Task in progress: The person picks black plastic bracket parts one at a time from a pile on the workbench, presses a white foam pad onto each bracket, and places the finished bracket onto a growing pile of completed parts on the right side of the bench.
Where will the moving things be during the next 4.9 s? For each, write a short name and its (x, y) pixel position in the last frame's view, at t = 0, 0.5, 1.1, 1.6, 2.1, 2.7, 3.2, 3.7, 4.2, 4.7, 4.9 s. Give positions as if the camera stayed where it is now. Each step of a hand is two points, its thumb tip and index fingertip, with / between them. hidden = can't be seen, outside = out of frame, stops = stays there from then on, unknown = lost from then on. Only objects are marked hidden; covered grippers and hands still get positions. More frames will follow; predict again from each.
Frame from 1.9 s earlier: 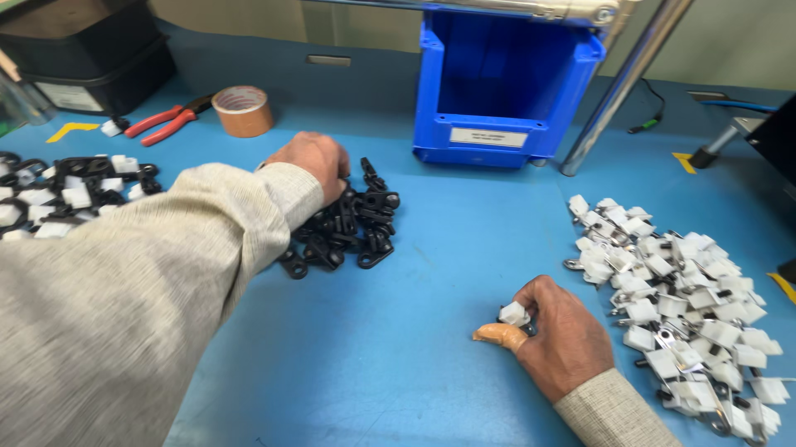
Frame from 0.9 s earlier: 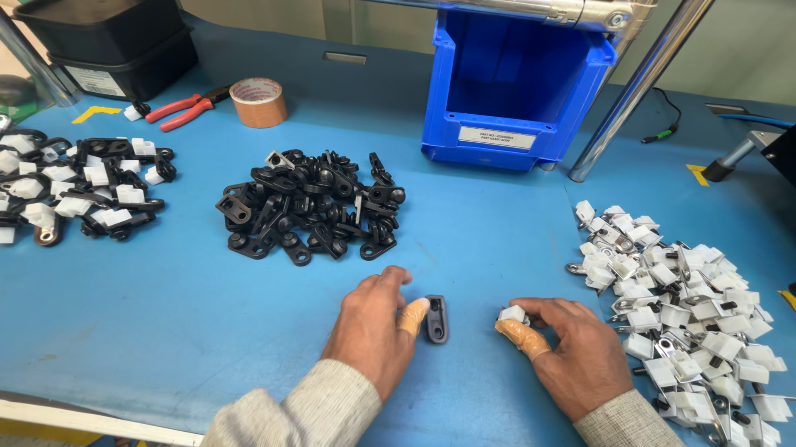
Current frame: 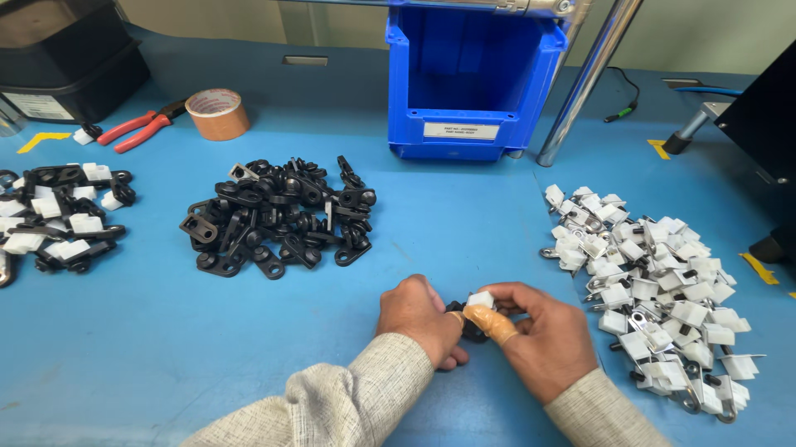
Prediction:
white block with metal tab: (480, 302) (466, 302) (456, 314) (457, 299) (463, 284) (459, 287) (457, 283) (454, 287) stops
black plastic bracket: (465, 322) (450, 311) (445, 314) (448, 304) (450, 294) (451, 306) (444, 294) (445, 292) (449, 298) (445, 305) (444, 303)
left hand: (454, 317)/(441, 313) (443, 319)/(440, 322) (437, 302)/(435, 325) (434, 310)/(432, 294) (450, 323)/(441, 318) (432, 299)/(442, 318) (450, 311)/(430, 285) (469, 304)/(435, 305) (451, 305)/(437, 316) (426, 293)/(433, 314) (438, 293)/(429, 300)
right hand: (478, 316)/(483, 296) (478, 319)/(473, 290) (471, 328)/(463, 301) (457, 315)/(456, 291) (487, 307)/(460, 275) (458, 295)/(454, 276) (455, 286)/(454, 273) (462, 287)/(451, 283) (455, 286)/(451, 285) (450, 291)/(444, 281) (452, 285)/(447, 274)

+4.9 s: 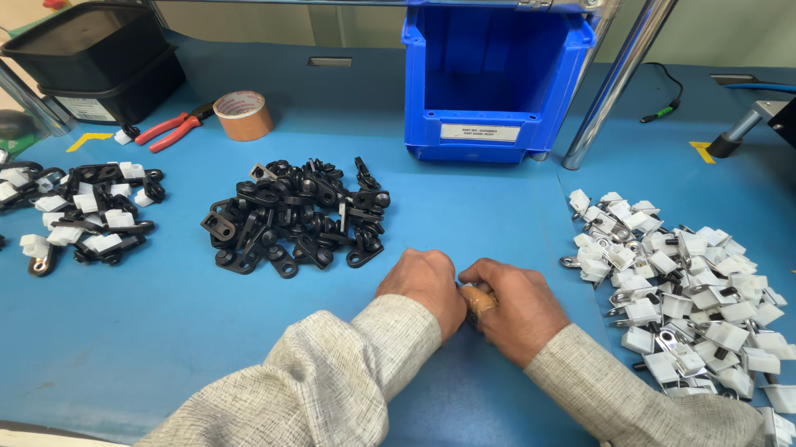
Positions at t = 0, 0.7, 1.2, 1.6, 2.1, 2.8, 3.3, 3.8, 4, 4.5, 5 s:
white block with metal tab: (467, 295) (468, 298) (451, 298) (453, 305) (448, 299) (448, 307) (453, 313) (479, 291) (473, 286) (470, 283) (454, 289)
black plastic bracket: (460, 308) (458, 302) (453, 308) (452, 310) (451, 304) (449, 310) (452, 315) (477, 292) (468, 289) (468, 285) (454, 293)
left hand: (453, 297)/(444, 304) (468, 323)/(458, 295) (458, 320)/(447, 287) (465, 326)/(458, 295) (463, 321)/(457, 284) (463, 323)/(449, 294) (468, 321)/(459, 305) (469, 294)/(475, 305) (473, 302)/(470, 298) (464, 290)/(467, 298) (455, 290)/(452, 301)
right hand: (468, 291)/(464, 279) (477, 294)/(471, 285) (474, 283)/(469, 306) (474, 304)/(472, 308) (477, 320)/(475, 311) (475, 317)/(469, 320) (478, 315)/(473, 318) (490, 292)/(481, 296) (488, 291)/(482, 289) (481, 293)/(476, 299) (469, 335)/(462, 305)

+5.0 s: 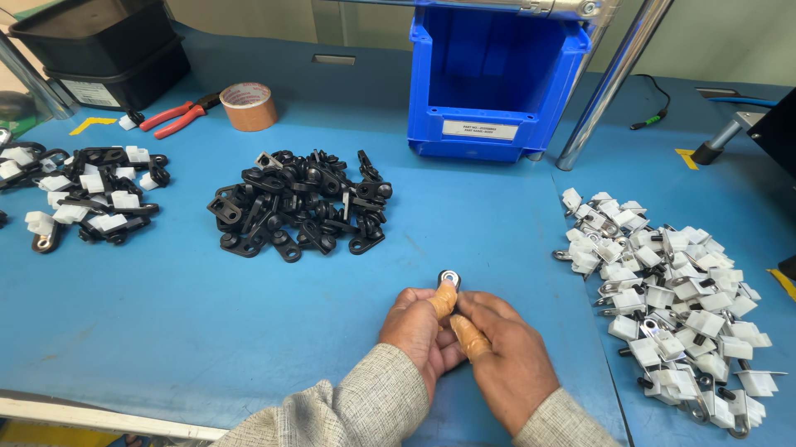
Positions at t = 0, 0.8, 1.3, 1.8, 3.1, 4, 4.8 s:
white block with metal tab: (449, 282) (462, 309) (461, 305) (460, 295) (443, 294) hidden hidden
black plastic bracket: (449, 286) (456, 307) (452, 303) (453, 296) (445, 305) hidden hidden
left hand: (450, 282)/(447, 294) (472, 311)/(458, 309) (463, 307)/(451, 306) (465, 300)/(453, 302) (445, 312)/(438, 300) (216, 261)/(206, 235) (308, 323)/(310, 291)
right hand: (463, 326)/(457, 298) (473, 287)/(472, 296) (479, 299)/(472, 300) (472, 290)/(474, 301) (470, 299)/(458, 285) (463, 311)/(458, 307) (561, 180)/(562, 157)

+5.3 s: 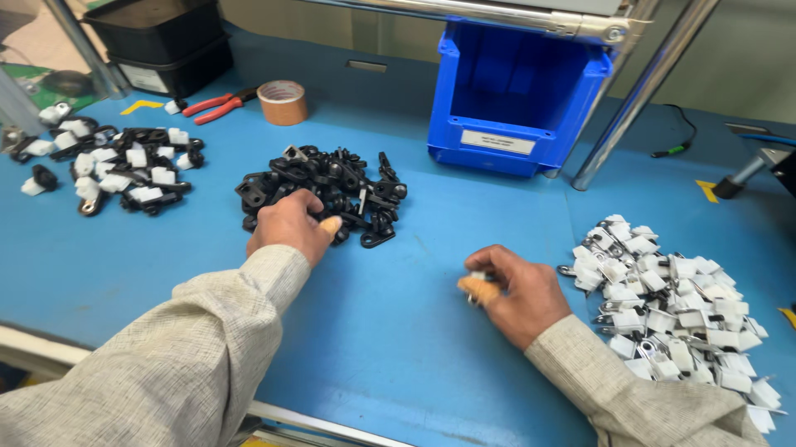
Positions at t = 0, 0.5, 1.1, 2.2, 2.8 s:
white block with metal tab: (476, 279) (486, 293) (521, 300) (474, 313) (459, 315)
black plastic bracket: (318, 220) (367, 284) (363, 302) (449, 328) (444, 324)
left hand: (336, 229)/(317, 214) (361, 295)/(365, 282) (368, 296)/(360, 281) (439, 316)/(426, 318) (436, 320)/(419, 336)
right hand: (462, 283)/(469, 264) (476, 304)/(487, 279) (513, 314)/(536, 283) (466, 327)/(481, 299) (465, 338)/(471, 305)

